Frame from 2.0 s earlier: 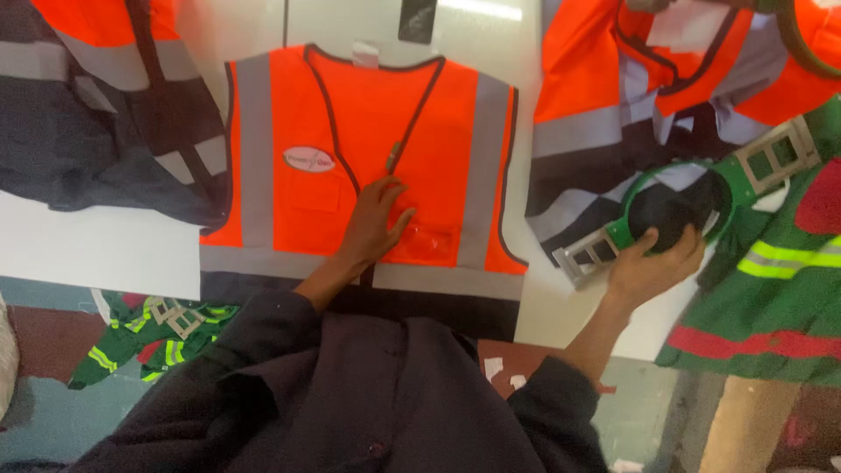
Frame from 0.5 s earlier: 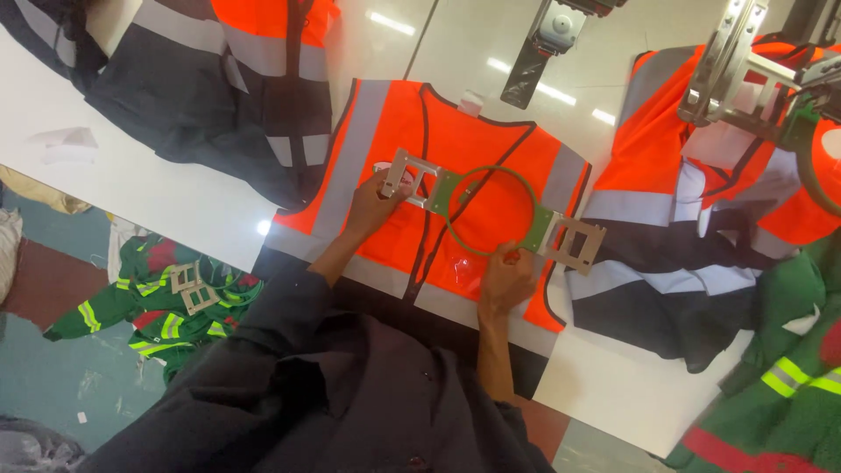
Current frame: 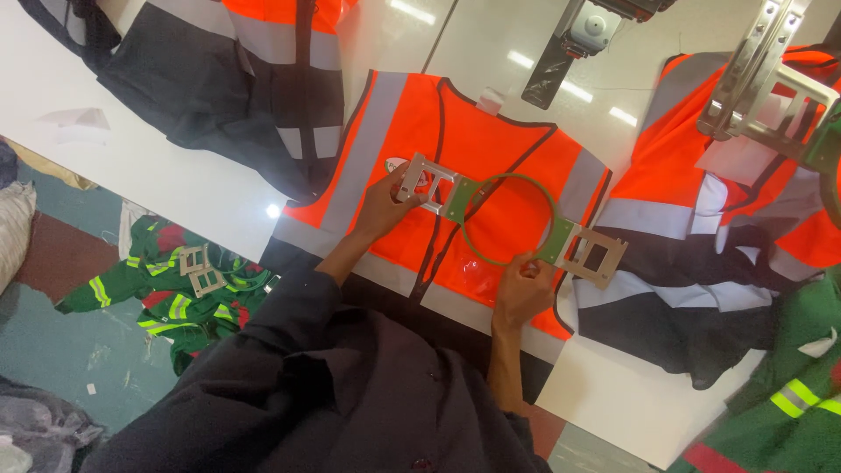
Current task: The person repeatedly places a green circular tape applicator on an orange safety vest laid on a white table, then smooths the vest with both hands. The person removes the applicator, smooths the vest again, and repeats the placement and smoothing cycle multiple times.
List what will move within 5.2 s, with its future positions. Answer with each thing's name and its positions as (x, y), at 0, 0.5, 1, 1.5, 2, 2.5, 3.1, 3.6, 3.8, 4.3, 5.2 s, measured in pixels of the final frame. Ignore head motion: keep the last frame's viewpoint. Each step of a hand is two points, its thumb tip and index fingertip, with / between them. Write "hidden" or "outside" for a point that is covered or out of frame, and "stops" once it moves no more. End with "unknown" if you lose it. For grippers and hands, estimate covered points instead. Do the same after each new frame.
green hoop with metal brackets: (509, 221) (508, 228) (505, 223) (500, 242) (500, 242) (502, 245) (513, 262) (514, 264) (505, 262) (501, 250) (504, 246)
orange safety vest with oval logo: (440, 221) (440, 221) (440, 221) (431, 236) stops
left hand: (425, 197)/(412, 161) (422, 208)/(417, 170) (504, 197)/(517, 177) (339, 294)/(327, 244) (344, 290)/(329, 240) (475, 214)/(475, 199) (473, 182)/(453, 197) (473, 200)/(458, 201) (478, 215)/(464, 210) (481, 200)/(477, 202) (469, 233)/(476, 198)
right hand: (527, 253)/(530, 263) (553, 257)/(589, 253) (541, 250)/(580, 234) (473, 339)/(519, 322) (482, 342)/(524, 320) (539, 249)/(548, 225) (555, 273)/(560, 253) (553, 276)/(562, 257) (545, 270)/(550, 252) (542, 260)/(546, 244) (532, 297)/(543, 292)

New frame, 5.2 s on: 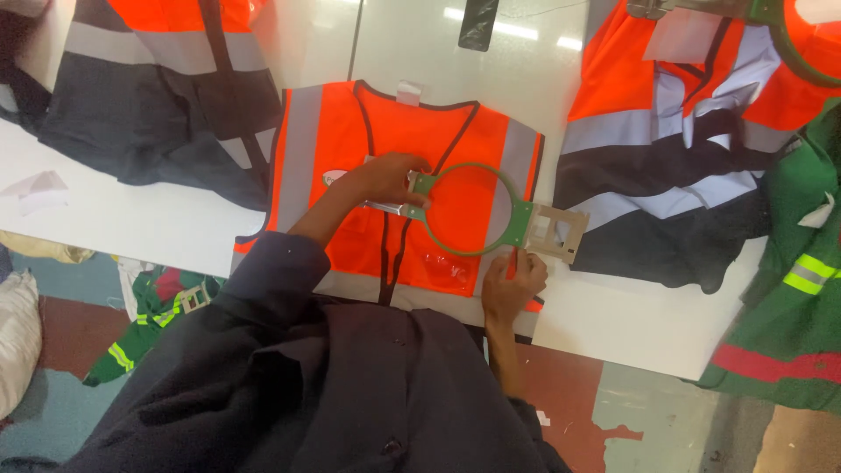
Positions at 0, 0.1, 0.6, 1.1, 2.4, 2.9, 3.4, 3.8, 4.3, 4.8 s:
green hoop with metal brackets: (468, 210) (470, 212) (475, 210) (473, 210) (464, 215) (494, 245) (541, 265) (462, 226) (502, 215) (584, 157)
orange safety vest with oval logo: (397, 210) (397, 210) (397, 210) (397, 210) (397, 210) (397, 210) (397, 210) (397, 210) (397, 210) (390, 233)
green outer hoop ring with screw: hidden hidden hidden hidden hidden hidden (407, 175) (402, 184) (395, 194) (395, 194)
left hand: (426, 205)/(426, 169) (420, 205)/(431, 158) (439, 174)/(438, 174) (439, 171)/(436, 173) (498, 146)/(504, 111) (507, 125)/(510, 106) (422, 188)/(420, 175) (419, 198)/(408, 192) (372, 292)/(369, 245) (322, 310)/(309, 254)
right hand: (507, 255)/(517, 248) (501, 261)/(515, 245) (506, 256)/(516, 239) (504, 255)/(514, 237) (497, 217)/(532, 200) (544, 245)/(552, 235) (581, 272)/(581, 265) (508, 215)/(512, 207) (549, 217)/(550, 212) (485, 294)/(531, 247)

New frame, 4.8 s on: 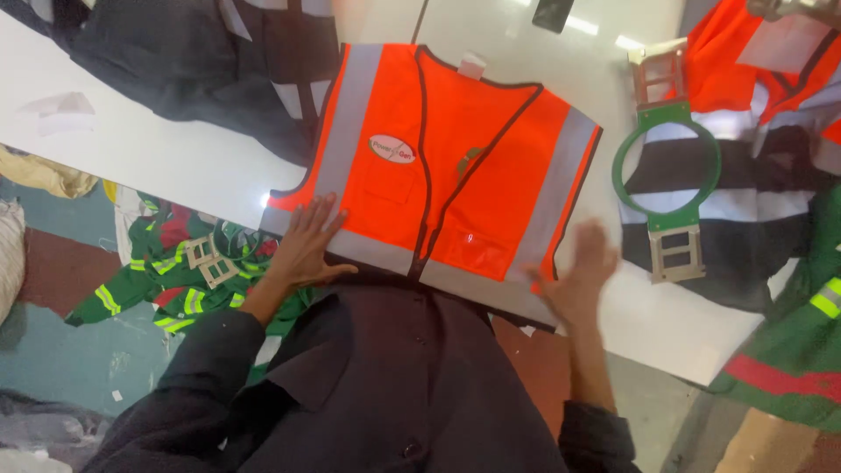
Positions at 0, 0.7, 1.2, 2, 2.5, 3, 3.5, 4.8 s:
orange safety vest with oval logo: (434, 197) (436, 200) (433, 210) (430, 218) (431, 209) (442, 208) (435, 211) (430, 213)
left hand: (354, 270)/(343, 210) (344, 262)/(366, 239) (333, 265)/(355, 247) (388, 229)/(405, 204) (477, 163)/(471, 164) (465, 216)/(440, 217) (450, 218)/(442, 206) (421, 195)/(417, 174)
right hand: (524, 270)/(582, 227) (494, 301)/(506, 276) (491, 309)/(500, 284) (515, 271)/(532, 244) (527, 175)/(554, 147) (521, 144)/(537, 115) (497, 137)/(523, 98) (500, 302)/(521, 269)

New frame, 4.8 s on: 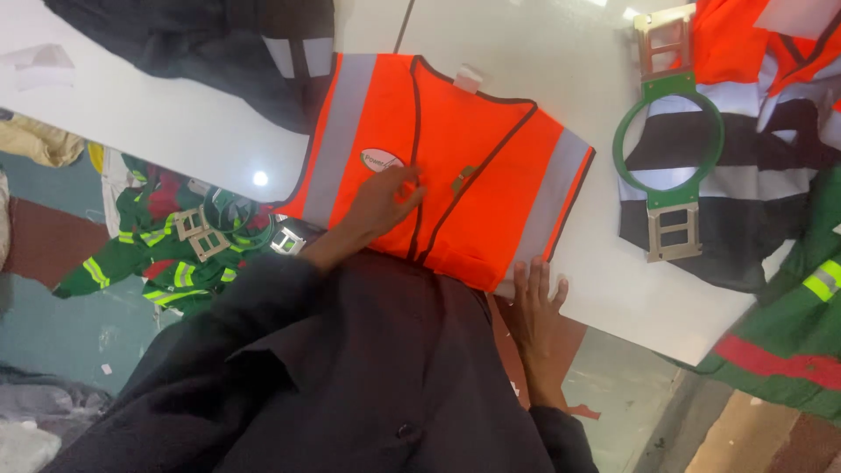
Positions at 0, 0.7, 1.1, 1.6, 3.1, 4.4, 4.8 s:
orange safety vest with oval logo: (427, 210) (427, 210) (427, 210) (427, 210) (450, 184) (436, 215) (437, 213)
green outer hoop ring with screw: (463, 180) (477, 164) (474, 157) (485, 159) stops
left hand: (423, 192)/(420, 170) (471, 163)/(469, 157) (470, 165)/(466, 156) (383, 262)/(389, 215) (407, 99)/(387, 40) (367, 261)/(365, 194) (366, 253)/(365, 190)
right hand: (497, 299)/(520, 268) (490, 293)/(533, 259) (488, 290)/(532, 254) (470, 294)/(517, 258) (580, 152)/(612, 119) (476, 293)/(524, 250) (480, 287)/(529, 252)

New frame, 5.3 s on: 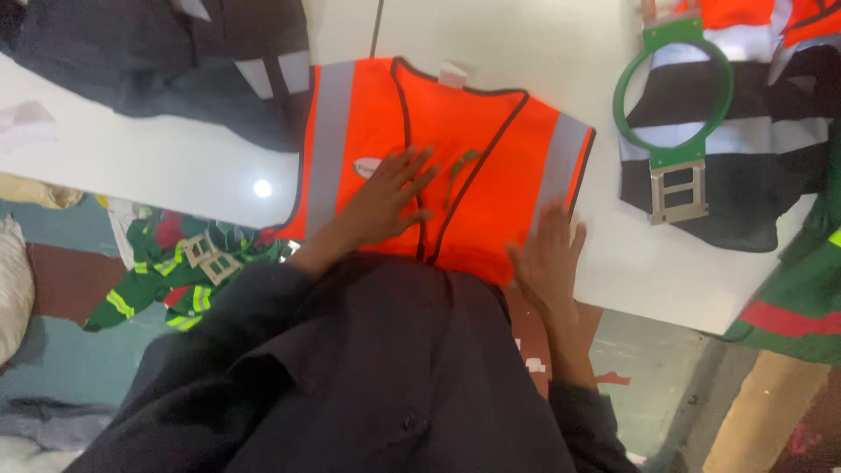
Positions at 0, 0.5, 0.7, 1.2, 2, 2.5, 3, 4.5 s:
left hand: (430, 219)/(436, 167) (492, 121)/(509, 85) (510, 134)/(525, 90) (505, 153)/(530, 117) (456, 210)/(474, 171) (449, 238)/(473, 220) (431, 251)/(459, 243) (392, 252)/(418, 223)
right hand: (510, 244)/(549, 207) (535, 136)/(562, 97) (533, 135)/(560, 97) (531, 135)/(561, 95) (537, 137)/(569, 97) (532, 139)/(566, 98) (533, 136)/(567, 96) (487, 275)/(509, 226)

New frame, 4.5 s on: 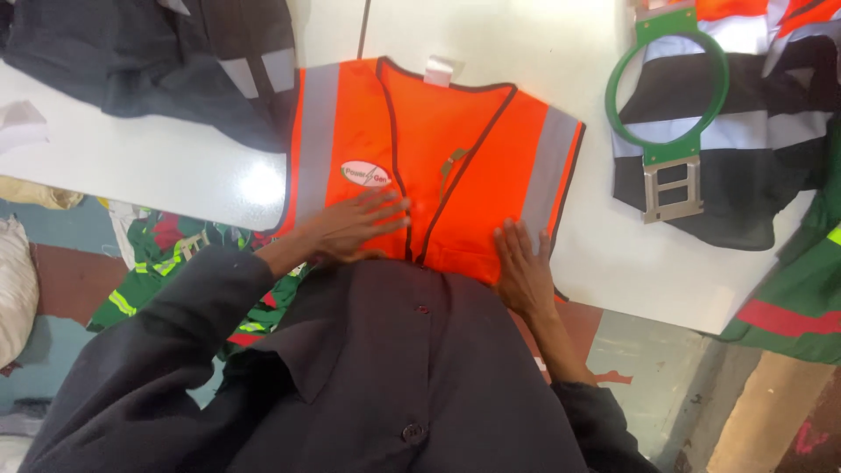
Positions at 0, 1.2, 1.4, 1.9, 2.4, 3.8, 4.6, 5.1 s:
green hoop with metal brackets: (666, 87) (666, 87) (666, 87) (666, 87) (672, 109) (498, 194) stops
left hand: (382, 256)/(408, 227) (429, 120)/(422, 58) (431, 120)/(428, 54) (362, 164)/(347, 118) (385, 158)/(382, 129) (381, 161)/(380, 143) stops
right hand: (479, 278)/(499, 230) (519, 166)/(554, 102) (524, 158)/(562, 90) (620, 148)/(673, 132) (708, 151)/(713, 143) (539, 186)/(542, 170) stops

